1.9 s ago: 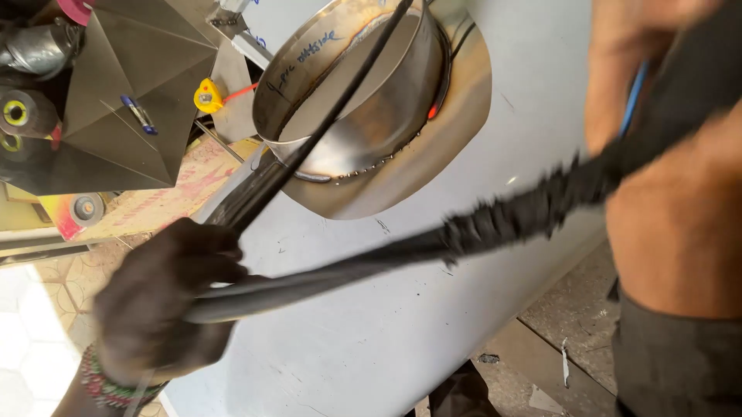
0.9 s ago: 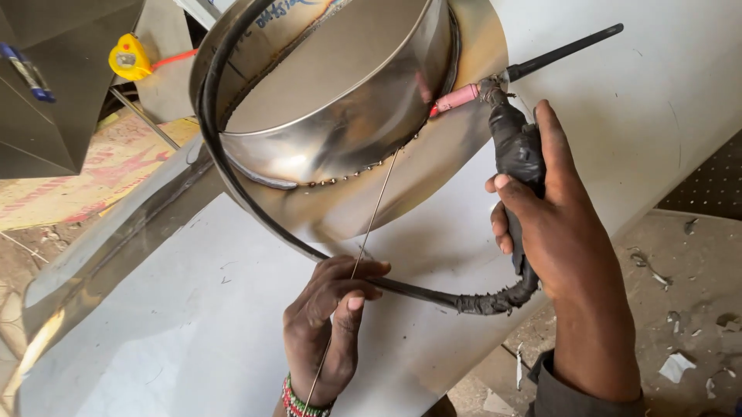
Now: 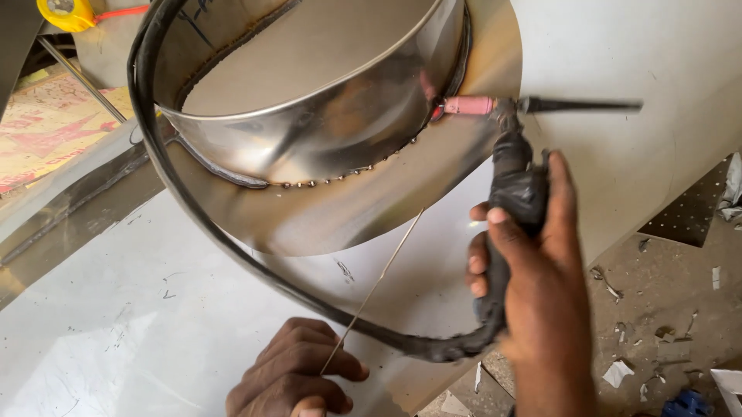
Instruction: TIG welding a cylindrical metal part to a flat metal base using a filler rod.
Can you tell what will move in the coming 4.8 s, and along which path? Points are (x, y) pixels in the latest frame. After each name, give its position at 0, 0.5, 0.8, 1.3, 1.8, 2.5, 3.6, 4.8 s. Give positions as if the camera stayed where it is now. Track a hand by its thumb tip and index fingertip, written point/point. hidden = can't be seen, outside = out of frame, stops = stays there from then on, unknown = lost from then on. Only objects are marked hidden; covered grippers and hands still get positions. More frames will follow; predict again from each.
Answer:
TIG welding torch with cable: (516, 191) (542, 154) (543, 150) (551, 146) (545, 148) (543, 150) (539, 156) (532, 164)
thin metal filler rod: (370, 294) (347, 312) (336, 326) (344, 305) (340, 284) (367, 255) (366, 259) (363, 261)
left hand: (315, 401)/(344, 400) (332, 366)/(335, 378) (327, 365)/(333, 375) (346, 349)/(371, 325) (335, 311)/(355, 304) (368, 267)/(376, 262) (380, 255)/(390, 234) (372, 252)/(387, 229)
right hand: (500, 213)/(555, 150) (529, 191)/(578, 102) (531, 194)/(556, 106) (538, 188)/(564, 98) (538, 187)/(555, 102) (536, 191)/(560, 104) (531, 194)/(562, 107) (522, 205)/(553, 114)

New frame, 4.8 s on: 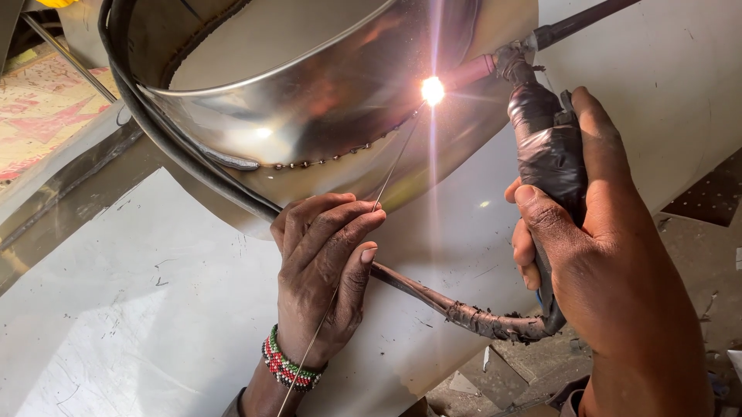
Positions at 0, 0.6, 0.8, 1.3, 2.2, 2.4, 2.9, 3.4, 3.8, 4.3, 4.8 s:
right hand: (535, 191)/(575, 84) (534, 192)/(577, 87) (533, 193)/(578, 85) (534, 194)/(578, 84) (532, 195)/(577, 87) (532, 193)/(576, 85) (531, 197)/(575, 87) (528, 197)/(573, 91) (532, 197)/(577, 87) (533, 194)/(562, 99) (529, 194)/(557, 97)

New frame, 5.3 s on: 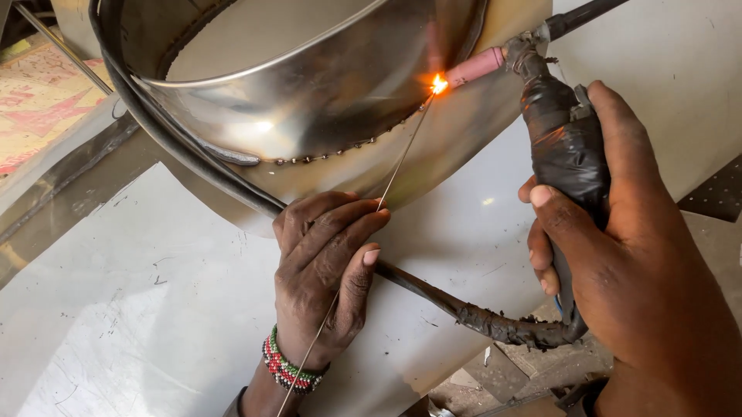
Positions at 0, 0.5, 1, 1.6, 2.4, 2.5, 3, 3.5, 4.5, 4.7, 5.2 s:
left hand: (367, 246)/(386, 218) (371, 243)/(390, 212) (369, 240)/(389, 210) (371, 238)/(389, 209) (376, 250)/(393, 202) (372, 251)/(393, 200) (368, 239)/(390, 200) (371, 244)/(391, 202) (377, 240)/(393, 198) (370, 243)/(388, 203) (361, 242)/(381, 212)

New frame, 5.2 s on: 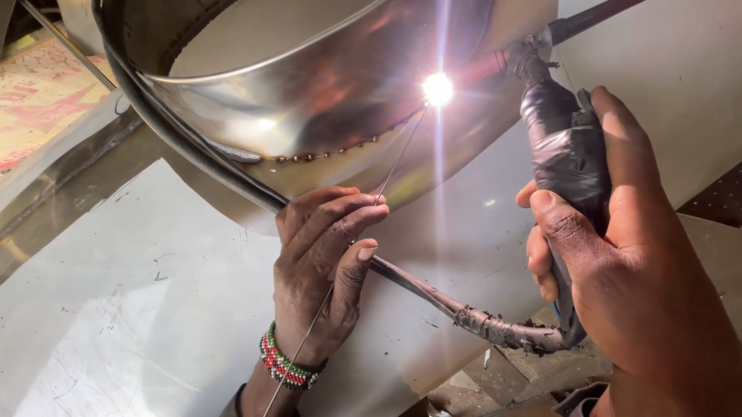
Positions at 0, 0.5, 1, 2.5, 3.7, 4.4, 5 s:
TIG welding torch with cable: (565, 141) (558, 152) (557, 156) (553, 155) (550, 158) (548, 160) (540, 168)
thin metal filler rod: (348, 255) (344, 259) (341, 262) (340, 260) (341, 262) (340, 263) (333, 269)
left hand: (364, 240)/(384, 211) (358, 241)/(381, 209) (356, 239)/(381, 208) (355, 240)/(380, 207) (355, 238)/(380, 210) (354, 241)/(379, 209) (351, 241)/(375, 224)
right hand: (549, 194)/(590, 89) (538, 201)/(584, 97) (537, 205)/(586, 100) (535, 207)/(580, 103) (528, 213)/(578, 106) (527, 216)/(580, 106) (520, 221)/(572, 118)

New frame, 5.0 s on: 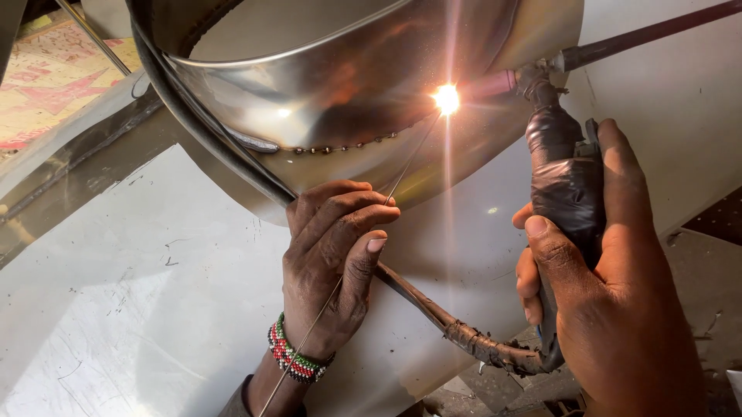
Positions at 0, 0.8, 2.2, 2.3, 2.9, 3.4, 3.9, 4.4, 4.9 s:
TIG welding torch with cable: (566, 169) (566, 166) (567, 170) (566, 170) (561, 174) (557, 177) stops
thin metal filler rod: (354, 259) (350, 259) (348, 263) (348, 263) (344, 265) (344, 265) (344, 265) (340, 268) (337, 268)
left hand: (374, 232)/(396, 217) (371, 230)/(394, 210) (366, 236)/(393, 215) (366, 236)/(393, 215) (362, 233)/(390, 217) (361, 230)/(389, 218) (361, 231)/(388, 218) stops

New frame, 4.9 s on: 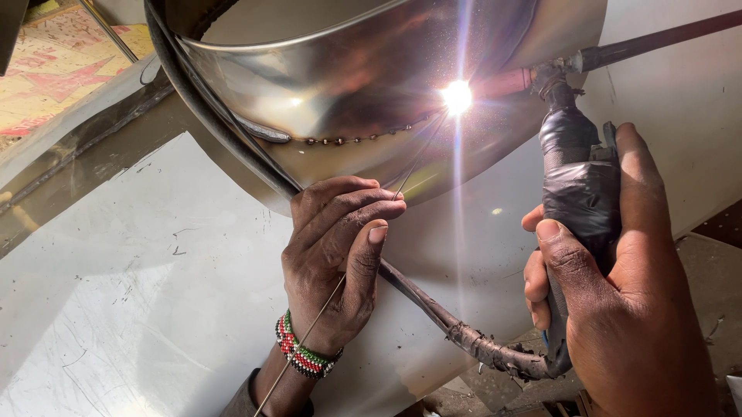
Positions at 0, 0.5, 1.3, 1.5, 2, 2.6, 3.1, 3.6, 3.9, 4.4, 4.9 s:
TIG welding torch with cable: (579, 173) (581, 171) (574, 175) (570, 177) (572, 176) (570, 177) (565, 181) (564, 182) (563, 182) (559, 185) (554, 189)
right hand: (555, 224)/(618, 123) (554, 222)/(623, 121) (548, 226)/(611, 127) (545, 227)/(609, 130) (545, 226)/(611, 127) (544, 228)/(611, 128) (538, 232)/(606, 133) (539, 230)/(607, 135) (538, 231)/(605, 134) (534, 235)/(600, 136) (527, 236)/(599, 142)

